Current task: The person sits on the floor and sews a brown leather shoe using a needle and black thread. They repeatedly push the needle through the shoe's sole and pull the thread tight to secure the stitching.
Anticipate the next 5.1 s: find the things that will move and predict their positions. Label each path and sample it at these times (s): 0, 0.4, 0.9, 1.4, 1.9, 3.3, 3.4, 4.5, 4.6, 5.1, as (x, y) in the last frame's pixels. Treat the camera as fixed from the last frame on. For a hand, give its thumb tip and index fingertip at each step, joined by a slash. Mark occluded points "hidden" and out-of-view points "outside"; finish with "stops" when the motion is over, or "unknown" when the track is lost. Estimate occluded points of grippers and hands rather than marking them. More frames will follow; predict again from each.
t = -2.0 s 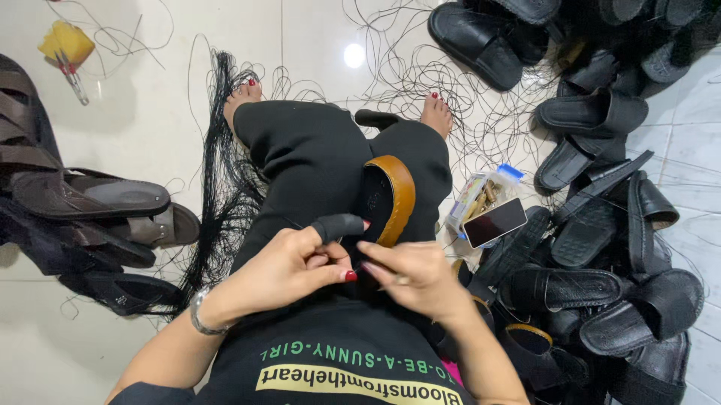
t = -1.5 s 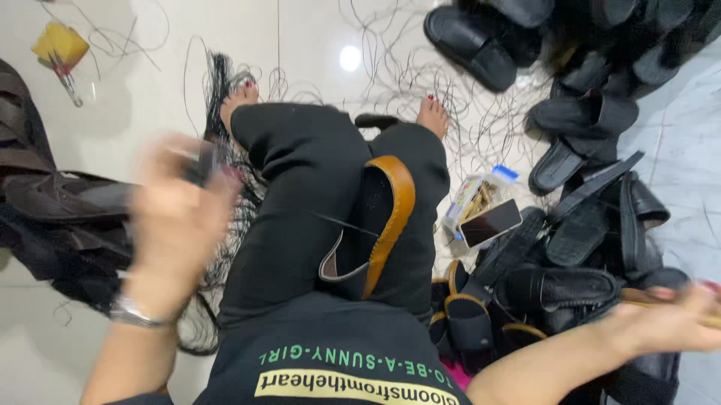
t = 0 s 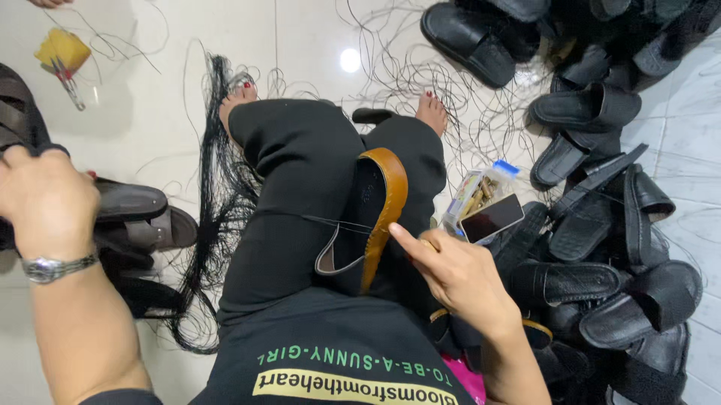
wooden-handled sewing awl: (426, 244) (425, 246) (416, 249) (411, 241) (401, 236) (430, 252) (427, 253) (625, 269) (652, 271) (423, 246)
black stitching thread: (332, 223) (356, 228) (353, 228) (363, 233) (363, 231) (384, 241) (384, 242) (344, 216) (349, 210) (383, 230)
left hand: (108, 159)/(69, 154) (375, 207)/(338, 190) (390, 207)/(349, 183) (369, 238)/(331, 221) (353, 236)/(363, 228) (370, 238)/(368, 221) (372, 236)/(369, 222) (120, 134)/(85, 137) (151, 152)/(122, 139) (367, 216)/(352, 235)
right hand: (420, 256)/(398, 228) (423, 263)/(395, 224) (414, 265)/(398, 227) (402, 255)/(397, 228) (401, 241)/(400, 232) (393, 256)/(400, 259) (395, 255)/(403, 259) (687, 245)/(700, 252) (705, 252)/outside (391, 233)/(394, 238)

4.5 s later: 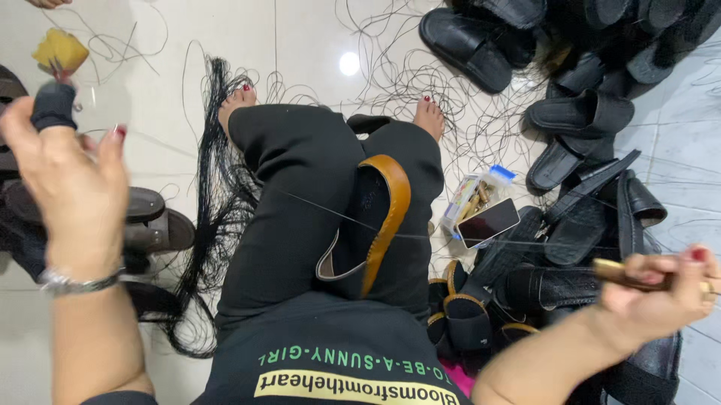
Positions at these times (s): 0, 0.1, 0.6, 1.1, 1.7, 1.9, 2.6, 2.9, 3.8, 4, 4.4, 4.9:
wooden-handled sewing awl: (622, 273) (648, 275) (424, 249) (395, 320) (433, 234) (435, 235) (423, 242) (421, 242) (454, 267) (444, 270) (438, 260) (436, 259)
black stitching thread: (347, 217) (351, 211) (385, 232) (366, 265) (338, 217) (363, 225) (360, 223) (366, 231) (407, 243) (397, 241) (396, 237) (405, 242)
left hand: (124, 132)/(89, 135) (155, 151)/(126, 137) (369, 218)/(354, 237) (355, 233)/(369, 247) (240, 156)/(224, 124) (370, 213)/(336, 199) (396, 203)/(354, 186) (385, 224)/(344, 203) (368, 247)/(378, 230) (370, 238)/(378, 199) (377, 232)/(380, 201) (379, 230)/(380, 204)
right hand: (683, 251)/(695, 257) (699, 258)/outside (393, 235)/(396, 240) (372, 318)/(363, 308) (435, 251)/(402, 220) (439, 256)/(402, 219) (417, 258)/(402, 223) (407, 253)/(396, 223) (462, 296)/(425, 247) (415, 277)/(419, 238) (407, 254)/(410, 254) (409, 258)/(411, 259)

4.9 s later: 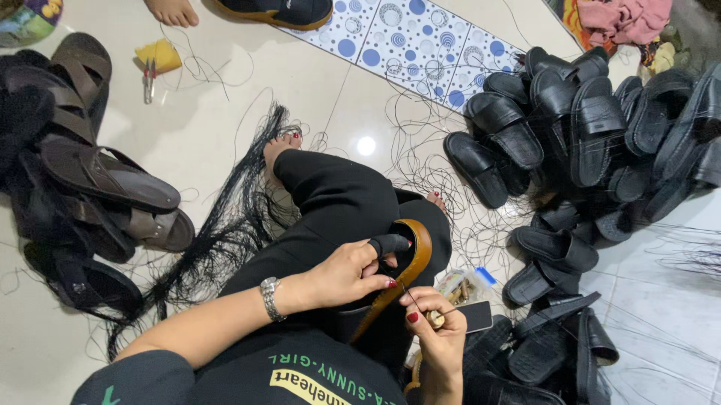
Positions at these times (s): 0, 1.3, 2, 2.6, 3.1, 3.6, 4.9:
wooden-handled sewing awl: (434, 318) (446, 322) (447, 324) (457, 321) (427, 327) (581, 385) (418, 283)
black stitching thread: (409, 297) (416, 299) (411, 297) (414, 294) (381, 280) (369, 253) (384, 272)
left hand: (389, 281)/(395, 260) (390, 284)/(400, 259) (388, 284)/(404, 249) (390, 283)/(398, 253) (368, 293)/(360, 285) (237, 145)/(221, 123) (372, 279)/(358, 284)
right hand: (412, 311)/(411, 314) (428, 319)/(423, 322) (429, 321)/(423, 322) (440, 313)/(438, 319) (408, 321)/(396, 314) (631, 399)/(637, 399) (402, 264)/(438, 239)

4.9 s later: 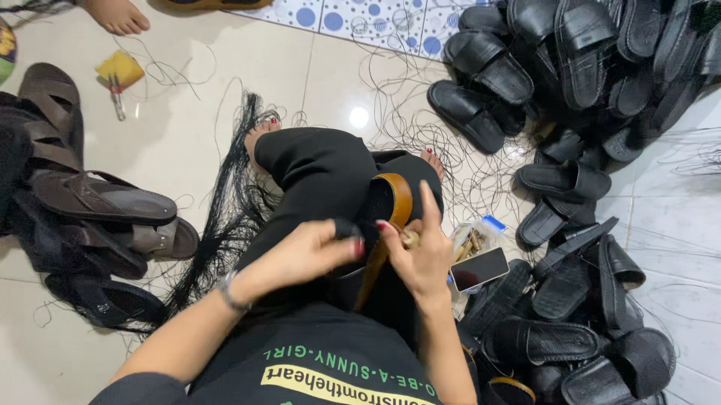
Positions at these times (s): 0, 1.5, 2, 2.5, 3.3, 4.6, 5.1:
wooden-handled sewing awl: (407, 237) (412, 239) (410, 241) (428, 281) (428, 259) (421, 250) (408, 246)
black stitching thread: (371, 234) (358, 272) (358, 274) (364, 270) (345, 231) (360, 229) (369, 233)
left hand: (361, 243)/(349, 251) (347, 288)/(326, 287) (348, 287)/(324, 288) (332, 309)/(352, 266) (279, 164)/(248, 137) (407, 221)/(386, 186) (361, 237)/(337, 233)
right hand: (387, 222)/(418, 189) (389, 227)/(417, 187) (388, 228)/(417, 187) (403, 283)/(407, 253) (418, 269)/(403, 237) (407, 258)/(399, 236) (400, 253)/(401, 239)

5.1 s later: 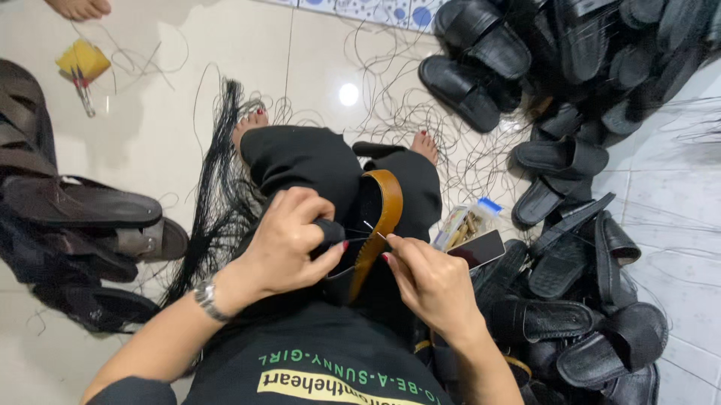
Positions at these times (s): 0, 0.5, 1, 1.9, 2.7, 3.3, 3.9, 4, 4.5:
black sandal with tan sole: (367, 236) (367, 236) (377, 237) (370, 238) (370, 238) (370, 238) (348, 234) (352, 232) (371, 236)
wooden-handled sewing awl: (400, 247) (404, 254) (427, 274) (403, 272) (417, 267) (421, 247) (376, 234) (381, 229) (364, 339)
black stitching thread: (358, 235) (377, 244) (391, 256) (364, 245) (371, 249) (380, 224) (344, 262) (346, 258) (345, 295)
left hand: (349, 242)/(323, 239) (365, 250)/(370, 243) (371, 247)/(379, 200) (348, 260)/(360, 242) (364, 251)/(331, 251) (359, 224)/(359, 235) (341, 278)/(312, 289) (340, 278)/(312, 287) (334, 269)/(339, 242)
right hand: (391, 255)/(392, 241) (409, 266)/(396, 246) (397, 267)/(399, 262) (387, 263)/(376, 258) (387, 255)/(397, 245) (397, 228)/(410, 220) (369, 220)/(378, 178) (373, 217)/(389, 176) (345, 330)/(344, 322)

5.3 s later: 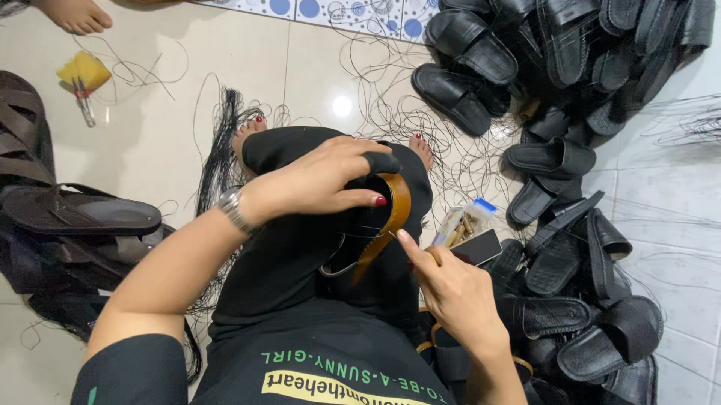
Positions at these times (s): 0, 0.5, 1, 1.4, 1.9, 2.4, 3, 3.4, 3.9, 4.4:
black sandal with tan sole: (372, 231) (372, 231) (371, 231) (371, 226) (381, 215) (379, 224) (371, 233) (373, 231) (368, 229) (375, 220)
wooden-handled sewing awl: (429, 255) (427, 252) (425, 250) (412, 243) (405, 241) (447, 276) (430, 262) (452, 258) (438, 254) hidden
black stitching thread: (360, 233) (360, 233) (360, 233) (360, 233) (377, 237) (405, 257) (376, 248) (396, 248) (379, 253) (372, 214)
left hand: (378, 202)/(370, 182) (390, 202)/(383, 178) (400, 205)/(369, 176) (391, 212)/(371, 181) (360, 248)/(376, 244) (366, 248)/(382, 213) (368, 242)/(376, 202) (369, 243)/(374, 200) (346, 253)/(361, 210) (293, 164)/(284, 138)
right hand: (418, 266)/(404, 233) (420, 265)/(401, 228) (420, 259)/(402, 226) (400, 255)/(398, 229) (405, 250)/(403, 236) (445, 300)/(425, 254) (395, 261)/(396, 261) (421, 251)/(426, 258) (419, 257)/(406, 254) (490, 237)/(507, 248)

